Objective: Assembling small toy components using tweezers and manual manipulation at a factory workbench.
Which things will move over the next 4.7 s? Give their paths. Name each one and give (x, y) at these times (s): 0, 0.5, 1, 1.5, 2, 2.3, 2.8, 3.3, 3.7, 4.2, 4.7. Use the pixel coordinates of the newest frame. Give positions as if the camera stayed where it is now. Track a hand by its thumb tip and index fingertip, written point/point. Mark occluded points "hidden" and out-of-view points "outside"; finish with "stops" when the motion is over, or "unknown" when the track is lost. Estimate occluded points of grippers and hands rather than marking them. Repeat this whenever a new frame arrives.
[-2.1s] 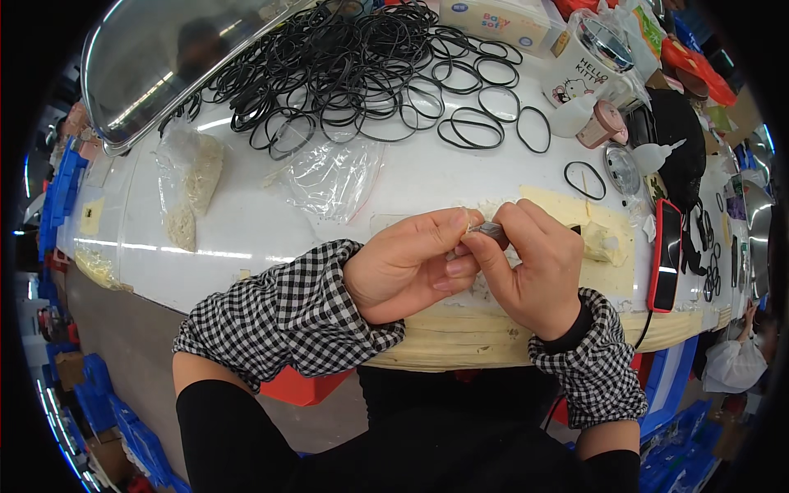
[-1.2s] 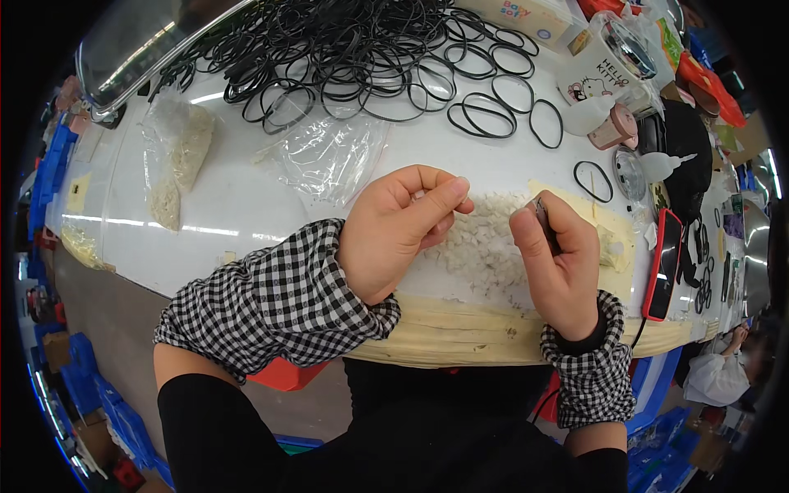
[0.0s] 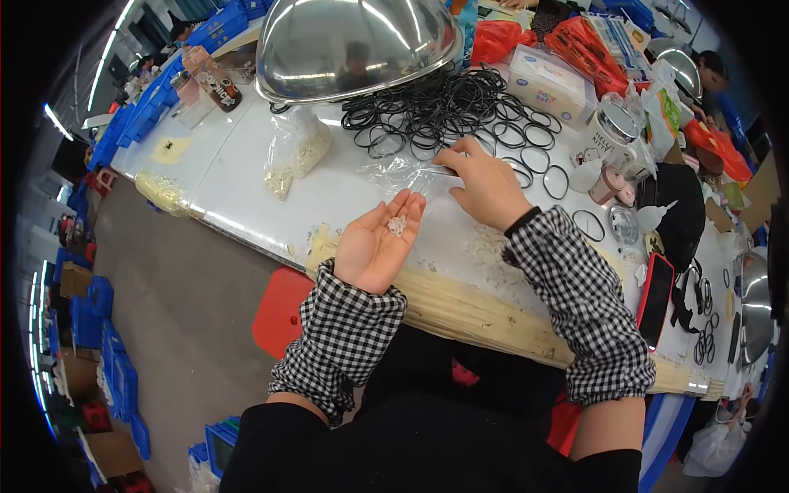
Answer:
metal tweezers: (446, 170) (429, 159) (421, 138) (420, 125) (464, 136) (585, 185) (649, 302) (618, 284) (597, 265) (588, 261) (596, 278)
clear zip plastic bag: (402, 174) (399, 164) (402, 149) (401, 144) (440, 164) (430, 186) stops
handful of small white plastic parts: (397, 224) (402, 195) (399, 152) hidden hidden hidden hidden hidden hidden hidden hidden
left hand: (381, 204)/(404, 197) (386, 178)/(409, 171) (361, 105)/(416, 140) (366, 109)/(412, 146) (380, 158)/(393, 169) (376, 399)/(377, 399) (376, 392)/(368, 393) (365, 385)/(362, 389) (355, 387)/(354, 392) (367, 371)/(367, 372) (389, 374)/(396, 367)
right hand: (454, 188)/(444, 171) (436, 172)/(438, 168) (421, 159)/(431, 153) (428, 144)/(434, 140) (475, 150)/(470, 143) (575, 189)/(575, 175) (623, 289)/(622, 290) (605, 281)/(601, 279) (580, 260)/(583, 271) (572, 258)/(579, 275) (576, 269)/(575, 274)

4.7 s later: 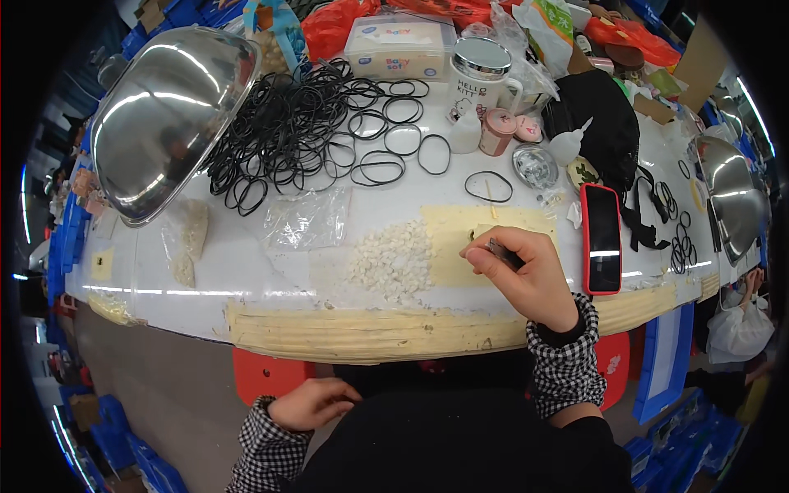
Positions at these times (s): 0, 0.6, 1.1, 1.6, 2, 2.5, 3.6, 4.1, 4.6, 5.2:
metal tweezers: (504, 255) (477, 269) (433, 221) (433, 237) (437, 245) (447, 236) (429, 249) (410, 232) (410, 234) (409, 239)
small white plastic part: hidden hidden (408, 220) (399, 220) (404, 221) (406, 221) (399, 230) (389, 231) stops
left hand: (346, 405)/(350, 396) (369, 273)/(367, 263) (391, 218)/(395, 215) (385, 216)/(390, 212) (389, 221)/(395, 215) (393, 226)/(400, 218) (387, 221)/(397, 227) (379, 220)/(386, 235) (380, 222)/(384, 242) (380, 227)/(391, 242)
right hand: (473, 256)/(478, 258) (456, 277)/(462, 272) (425, 229)/(424, 221) (418, 233)/(409, 215) (416, 230)/(416, 222) (415, 232)/(419, 228) (413, 246)/(413, 230) (385, 249)/(422, 242) (384, 249)/(421, 243) (384, 252)/(412, 246)

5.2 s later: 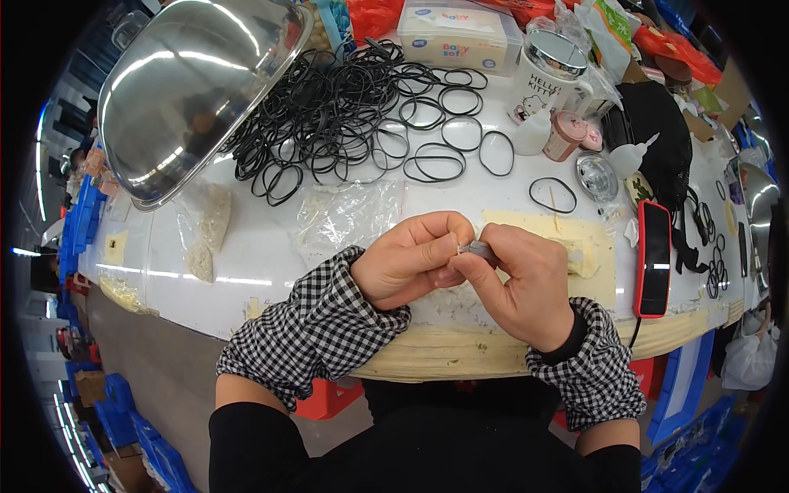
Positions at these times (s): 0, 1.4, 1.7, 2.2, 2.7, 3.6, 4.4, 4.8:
metal tweezers: (478, 250) (490, 248) (506, 239) (497, 244) (505, 248) (495, 232) (485, 242) (484, 246)
small white plastic part: (459, 246) (462, 223) (469, 223) (464, 227) (470, 223) (464, 228) (464, 240) (463, 244)
left hand: (451, 236)/(459, 253) (447, 211)/(467, 222) (445, 211)/(463, 220) (449, 215)/(470, 225) (453, 221)/(475, 228) (447, 215)/(463, 232) (455, 232)/(454, 244) (455, 234)/(455, 245)
right hand: (450, 265)/(479, 258) (485, 246)/(475, 223) (488, 243)/(484, 222) (482, 244)/(480, 227) (493, 244)/(475, 214) (467, 250)/(493, 237) (460, 254)/(487, 251) (460, 258)/(486, 253)

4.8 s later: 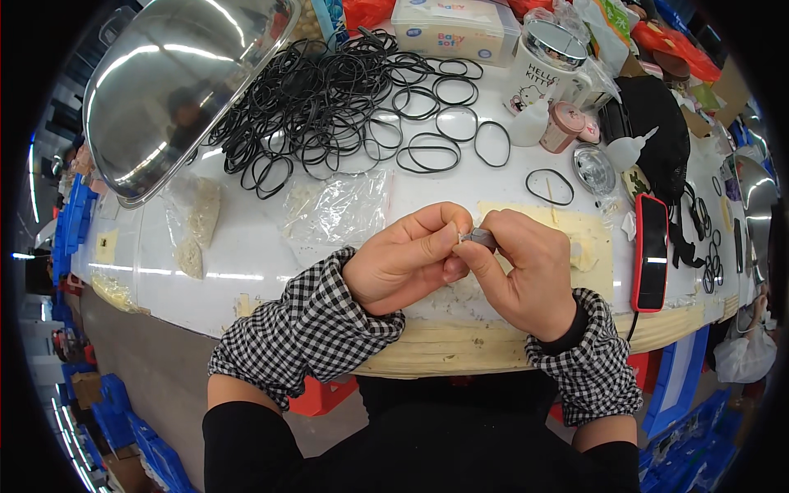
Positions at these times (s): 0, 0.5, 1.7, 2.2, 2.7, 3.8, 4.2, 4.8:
metal tweezers: (481, 238) (481, 238) (469, 265) (452, 272) (522, 221) (529, 225) (526, 225) (483, 236)
small white plastic part: (460, 237) hidden (433, 193) hidden hidden hidden hidden hidden
small white plastic part: hidden hidden hidden hidden (470, 217) (470, 220) (463, 215) (462, 235)
right hand: (456, 251)/(483, 245) (455, 250)/(485, 246) (457, 276)/(473, 259) (460, 273)/(455, 258) (480, 220)/(476, 215) (484, 219)/(491, 192) (479, 240)/(496, 214) (458, 248)/(494, 248)

